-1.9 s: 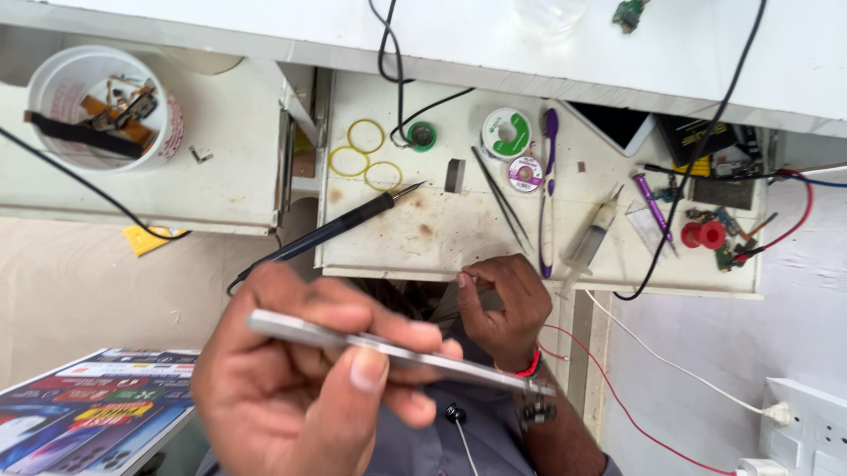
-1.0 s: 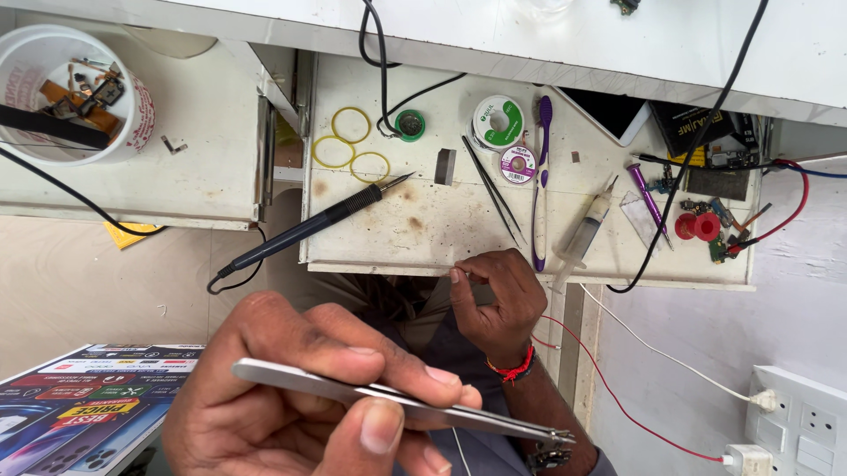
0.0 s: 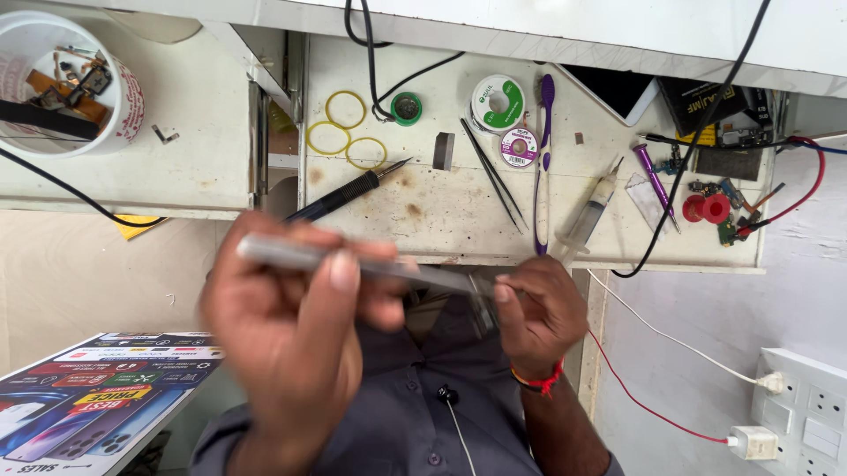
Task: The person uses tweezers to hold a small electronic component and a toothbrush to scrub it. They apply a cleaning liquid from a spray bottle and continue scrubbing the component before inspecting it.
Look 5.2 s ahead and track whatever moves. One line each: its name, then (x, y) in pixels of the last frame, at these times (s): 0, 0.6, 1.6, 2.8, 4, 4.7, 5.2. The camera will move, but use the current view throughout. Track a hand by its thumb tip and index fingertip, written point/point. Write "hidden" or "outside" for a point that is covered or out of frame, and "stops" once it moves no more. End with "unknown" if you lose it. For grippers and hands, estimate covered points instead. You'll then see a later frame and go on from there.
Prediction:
silver tweezers: (371, 267) (404, 189) (452, 179) stops
small black circuit board: (482, 312) (488, 208) stops
dark-handled soldering iron: (322, 206) (322, 206) (322, 206) (320, 231) hidden hidden hidden
left hand: (341, 257)/(323, 247) (405, 189)/(394, 183) (421, 240)/(447, 202) (311, 243)/(282, 221) unknown
right hand: (499, 279)/(506, 279) (553, 315)/(562, 312) (505, 324)/(515, 318) (419, 308)/(421, 302) (434, 274)/(437, 271) (433, 288)/(439, 290) (430, 284)/(436, 287)

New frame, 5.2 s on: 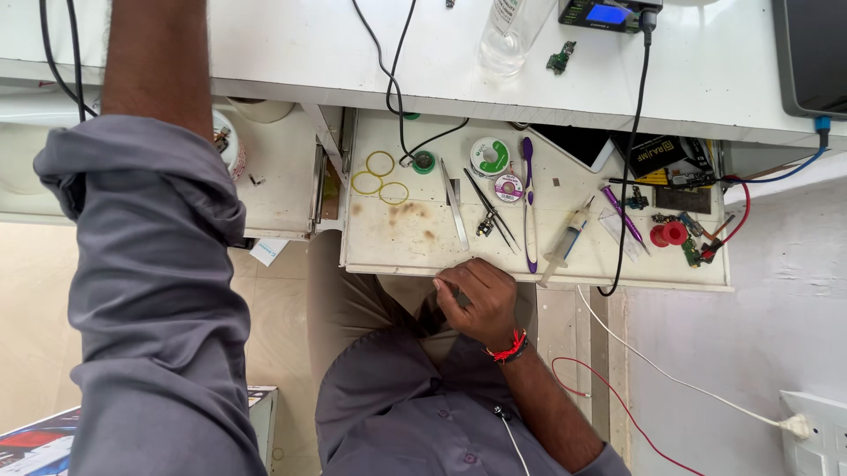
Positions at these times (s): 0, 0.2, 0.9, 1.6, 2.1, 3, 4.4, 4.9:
silver tweezers: (454, 204) (454, 204) (462, 204) (569, 273) (557, 254) (493, 182) (585, 257) (588, 266)
small black circuit board: (487, 223) (487, 223) (487, 223) (487, 223) (487, 223) (489, 223) (492, 303) (492, 323)
left hand: outside outside (358, 338)/(356, 331) (462, 286)/(464, 278) (479, 258)/(476, 244) (464, 273)/(467, 260) (482, 303)/(463, 265) (480, 308)/(464, 278)
right hand: (439, 277)/(444, 277) (442, 270)/(444, 269) (463, 222)/(474, 189) (551, 291)/(567, 267) (558, 239)/(558, 226) (497, 175)/(482, 168) (602, 235)/(608, 231) (613, 241)/(617, 238)

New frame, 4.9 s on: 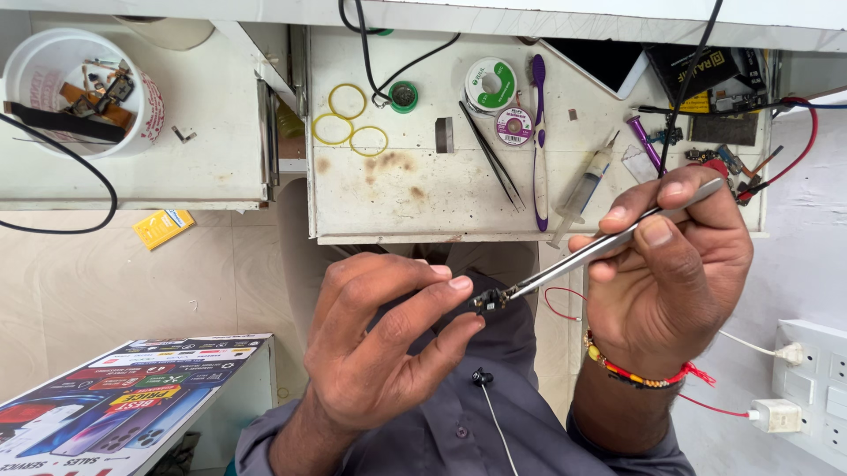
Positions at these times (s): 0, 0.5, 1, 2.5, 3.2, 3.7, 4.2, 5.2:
silver tweezers: (613, 239) (609, 246) (644, 264) (686, 311) (722, 409) (510, 402) hidden hidden
small black circuit board: (491, 300) (489, 315) (509, 337) (522, 340) (543, 420) (460, 346) hidden hidden
left hand: (480, 315)/(459, 286) (481, 326)/(464, 304) (498, 351)/(471, 320) (451, 316)/(422, 303) (417, 240)/(409, 241) (399, 227)/(392, 230) (401, 222)/(392, 225) (398, 230)/(390, 235)
right hand: (659, 220)/(664, 215) (659, 227)/(658, 217) (696, 248)/(692, 234) (791, 315)/(751, 320) (714, 327)/(718, 333) (626, 403)/(656, 398) unknown

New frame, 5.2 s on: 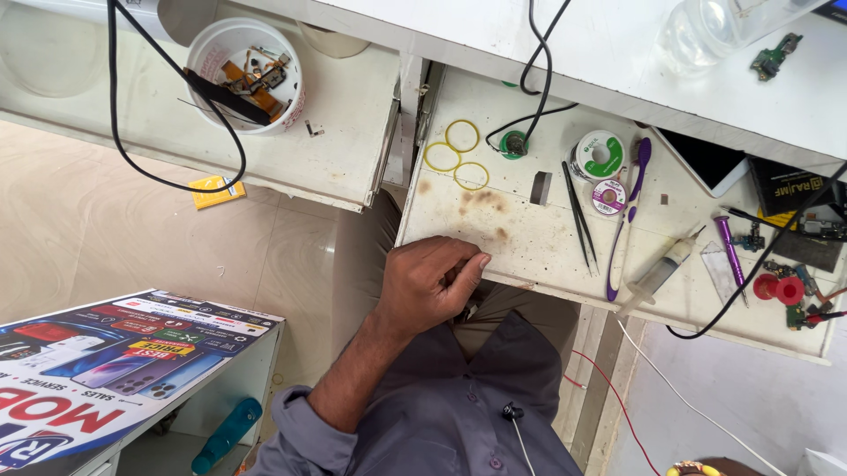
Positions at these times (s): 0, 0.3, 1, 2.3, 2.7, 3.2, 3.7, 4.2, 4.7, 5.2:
silver tweezers: hidden (530, 355) (540, 291) (470, 261) (372, 306) (345, 282) (326, 289) (329, 339) (439, 242) (450, 235)
small black circuit board: hidden (494, 282) (504, 229) stops
clear spray bottle: (721, 30) (721, 30) (721, 30) (721, 30) (826, 75) (546, 307) (564, 314) (657, 330) (632, 299) (622, 279)
left hand: (483, 257)/(473, 259) (469, 269)/(462, 272) (466, 295)/(458, 298) (460, 305)/(460, 290) (380, 338)/(368, 323) (351, 318)/(340, 306) (333, 323)/(322, 312) (316, 370)/(303, 357) (408, 255)/(412, 239) (430, 247)/(420, 232)
right hand: (601, 424)/(610, 434) (569, 403)/(567, 417) (556, 314)/(551, 310) (646, 224)/(716, 210) (715, 104)/outside (511, 289)/(531, 220) (525, 289)/(541, 227) (624, 324)/(754, 292) (595, 320)/(680, 288) (591, 294)/(661, 255)

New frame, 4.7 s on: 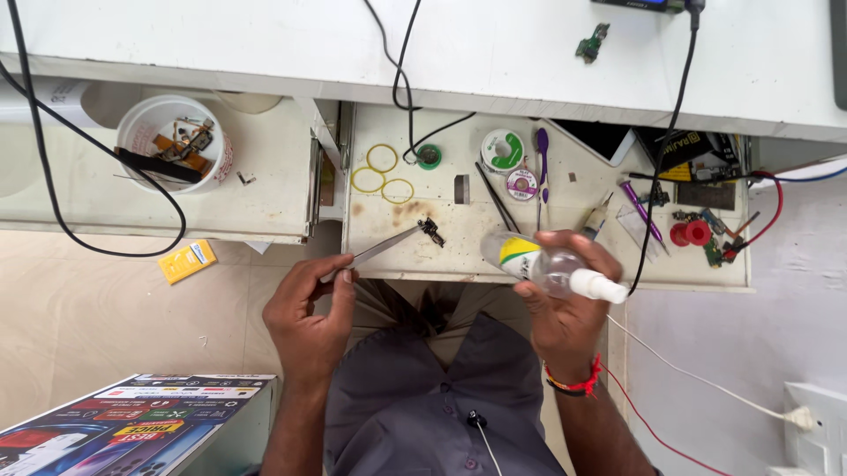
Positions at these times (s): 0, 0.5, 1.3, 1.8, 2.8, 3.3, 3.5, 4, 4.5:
silver tweezers: (371, 253) (386, 246) (394, 246) (389, 243) (361, 277) (361, 290) (365, 292) (366, 303) (372, 302)
small black circuit board: (431, 231) (431, 231) (439, 243) (433, 231) (404, 255) (391, 261) (396, 262) (388, 271) (388, 271)
clear spray bottle: (545, 264) (536, 251) (541, 243) (523, 225) (489, 218) stops
purple and white toothbrush: (543, 196) (543, 196) (543, 196) (543, 196) (565, 210) (483, 325) (450, 308) (445, 319) (442, 321)
left hand: (345, 270)/(346, 255) (369, 261)/(359, 249) (386, 252)/(376, 252) (378, 256)/(373, 255) (351, 295)/(347, 299) (354, 309)/(352, 311) (358, 307)/(358, 311) (362, 320)/(363, 324) (372, 321)/(377, 326)
right hand: (517, 290)/(576, 245) (512, 269)/(559, 222) (517, 259)/(568, 213) (491, 245)/(536, 191) (561, 237)/(577, 211) (491, 339)/(475, 324) (461, 332)/(456, 297) (456, 340)/(451, 301) (452, 338)/(443, 304)

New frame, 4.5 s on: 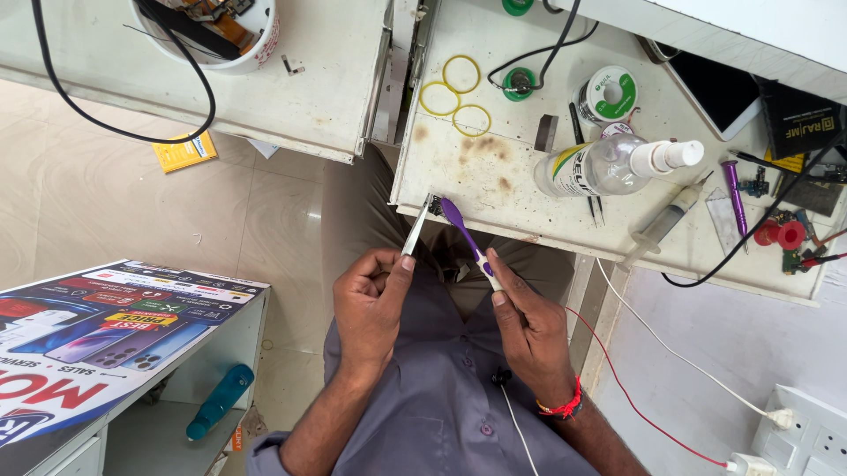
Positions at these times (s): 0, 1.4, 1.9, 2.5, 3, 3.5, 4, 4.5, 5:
silver tweezers: (412, 238) (412, 247) (417, 254) stops
purple and white toothbrush: (490, 274) (489, 274) (484, 286) (496, 273) (498, 279) (495, 279) (504, 272) (518, 274) (497, 283)
left hand: (409, 260)/(412, 265) (404, 269)/(399, 288) (413, 270)/(418, 294) stops
right hand: (496, 294)/(493, 255) (498, 300)/(497, 258) (505, 304)/(504, 260) (511, 301)/(508, 258) (505, 302)/(503, 259) (501, 299)/(499, 258) (509, 299)/(509, 259) (519, 301)/(521, 260) (509, 305)/(507, 264)

